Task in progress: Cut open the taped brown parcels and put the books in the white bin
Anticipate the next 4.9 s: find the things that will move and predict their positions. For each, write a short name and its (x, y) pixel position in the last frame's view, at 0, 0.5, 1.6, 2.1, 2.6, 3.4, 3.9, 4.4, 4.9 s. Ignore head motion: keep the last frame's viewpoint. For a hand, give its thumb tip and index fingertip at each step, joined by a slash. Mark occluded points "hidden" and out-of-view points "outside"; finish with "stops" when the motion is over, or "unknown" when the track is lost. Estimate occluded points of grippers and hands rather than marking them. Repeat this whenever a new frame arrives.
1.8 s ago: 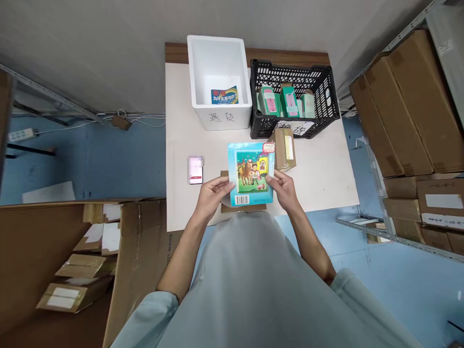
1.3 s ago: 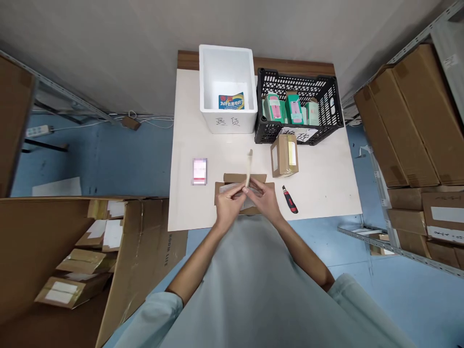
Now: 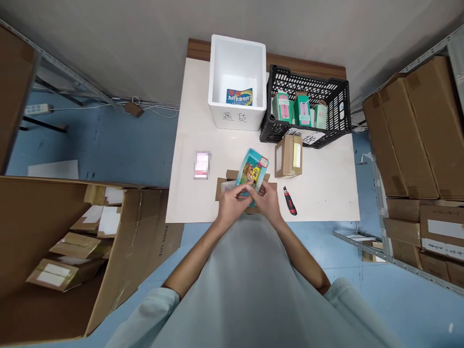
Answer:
turquoise children's picture book: (252, 174) (252, 180) (248, 181) (251, 187) (247, 186) (244, 177) (249, 180) (247, 181) (239, 87)
left hand: (256, 192)/(253, 181) (235, 186)/(231, 180) (227, 186)/(219, 191) (227, 186)/(229, 183) (238, 184)/(228, 189) (242, 190)/(232, 192) (233, 183)/(225, 170) (234, 186)/(232, 177) (199, 75)/(195, 57)
right hand: (245, 186)/(247, 177) (263, 182)/(258, 178) (265, 185)/(267, 173) (268, 186)/(266, 179) (265, 181)/(270, 191) (249, 189)/(248, 178) (270, 185)/(261, 179) (264, 181)/(259, 176) (273, 86)/(272, 78)

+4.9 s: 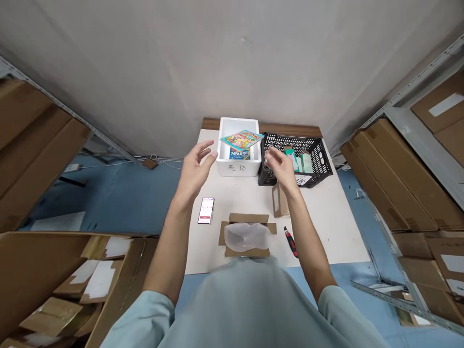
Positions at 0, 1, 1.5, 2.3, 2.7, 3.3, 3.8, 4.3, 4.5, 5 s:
open brown cardboard box: (247, 236) (250, 238) (249, 234) (251, 234) (278, 261) (323, 314) (329, 297) stops
clear plastic wrap: (246, 236) (247, 235) (249, 234) (251, 240) (288, 265) (374, 333) hidden hidden hidden hidden
taped brown parcel with white labels: (279, 200) (279, 200) (279, 200) (279, 200) (279, 200) (279, 200) (279, 200) (286, 193) (284, 192) (254, 228)
left hand: (217, 153)/(215, 143) (236, 237)/(240, 230) (236, 230)/(240, 224) (235, 233)/(232, 229) (272, 247)/(270, 237) (341, 301)/(343, 292) (318, 260)/(315, 256) (277, 240)/(273, 235) (264, 239)/(262, 234) (232, 244)/(225, 226)
right hand: (264, 153)/(264, 146) (259, 236)/(254, 231) (257, 234)/(254, 234) (269, 233)/(271, 231) (312, 276)/(311, 272) outside (345, 275)/(341, 270) (280, 210)/(290, 201) (276, 209)/(287, 200) (266, 249)/(269, 227)

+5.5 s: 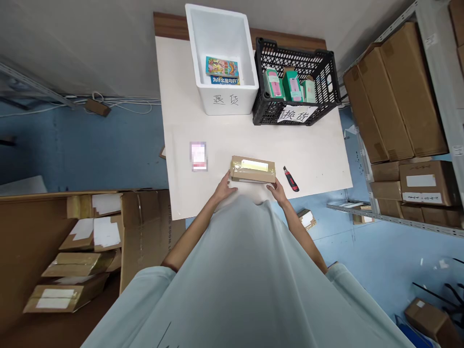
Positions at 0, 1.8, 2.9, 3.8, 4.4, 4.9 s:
left hand: (241, 187)/(230, 168) (237, 179)/(234, 176) (234, 180)/(233, 179) (236, 195)/(233, 189) (234, 181)/(231, 178) (238, 178)/(233, 172)

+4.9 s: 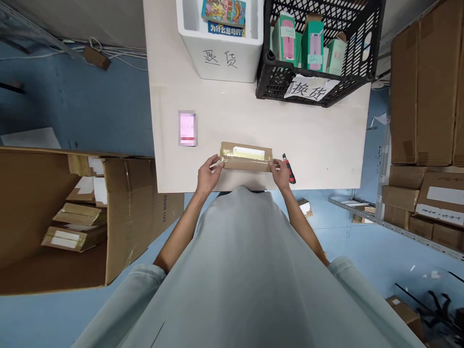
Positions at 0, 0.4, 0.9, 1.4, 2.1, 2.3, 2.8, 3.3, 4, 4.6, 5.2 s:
taped brown parcel with white labels: (246, 158) (262, 159) (242, 159) (225, 163) (244, 165) (245, 173) (244, 168) (243, 145) (242, 161) stops
red and black utility knife: (289, 170) (289, 170) (289, 170) (289, 170) (289, 170) (289, 170) (289, 170) (289, 170) (289, 170) (288, 167) (247, 166)
left hand: (223, 162)/(220, 154) (255, 177)/(259, 163) (221, 161)/(218, 160) (198, 168)/(198, 168) (220, 172)/(220, 171) (221, 186)/(220, 183) (225, 182)/(222, 178) (219, 136)/(215, 138) (219, 162)/(214, 161) (218, 163)/(216, 158) (221, 162)/(221, 153)
right hand: (270, 161)/(271, 161) (286, 163)/(283, 164) (266, 158)/(268, 161) (220, 171)/(227, 171) (267, 168)/(269, 169) (268, 182)/(270, 183) (269, 176)/(269, 176) (266, 134)/(267, 140) (265, 162)/(265, 165) (285, 173)/(287, 169) (249, 169)/(248, 158)

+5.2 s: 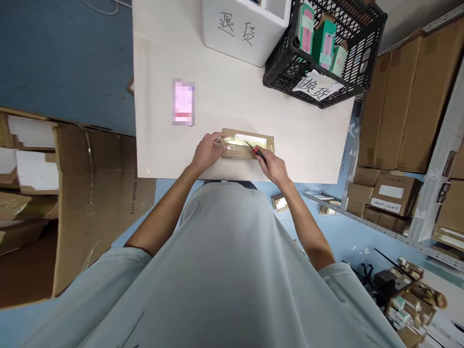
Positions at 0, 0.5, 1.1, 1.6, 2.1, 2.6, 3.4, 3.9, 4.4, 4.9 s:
taped brown parcel with white labels: (248, 145) (248, 145) (248, 146) (250, 150) (251, 151) (247, 152) (258, 150) stops
red and black utility knife: (259, 154) (239, 151) (242, 154) (281, 161) (287, 164) (286, 164) (286, 161) (285, 163) (282, 163) (283, 172)
left hand: (225, 148)/(226, 137) (225, 150)/(227, 138) (224, 150)/(226, 139) (228, 150)/(227, 140) (232, 150)/(227, 140) (227, 150)/(226, 141) (268, 155)/(273, 140) (267, 155)/(271, 141) stops
right hand: (259, 157)/(256, 146) (250, 157)/(238, 146) (250, 164)/(241, 150) (289, 169)/(278, 158) (294, 172)/(281, 161) (289, 170)/(279, 161) (281, 164)/(278, 155) (279, 167)/(278, 156) (277, 165)/(275, 156) (278, 176)/(276, 164)

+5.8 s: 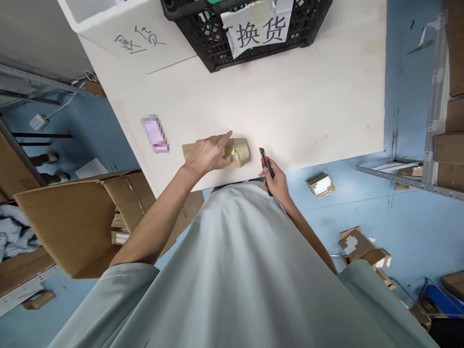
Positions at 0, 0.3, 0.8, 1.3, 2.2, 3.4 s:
taped brown parcel with white labels: (218, 154) (229, 149) (202, 156) (204, 161) (207, 165) (208, 157)
red and black utility knife: (266, 167) (264, 148) (228, 154) (195, 174) (197, 179) (243, 163)
left hand: (227, 156)/(230, 133) (209, 162)/(202, 134) (190, 167)/(186, 147) (192, 171)/(192, 152) (194, 160)/(196, 155) (210, 160)/(215, 149)
right hand: (264, 165)/(263, 158) (260, 151)/(261, 144) (225, 162)/(228, 148) (194, 184)/(199, 166) (197, 192)/(203, 174) (241, 170)/(246, 149)

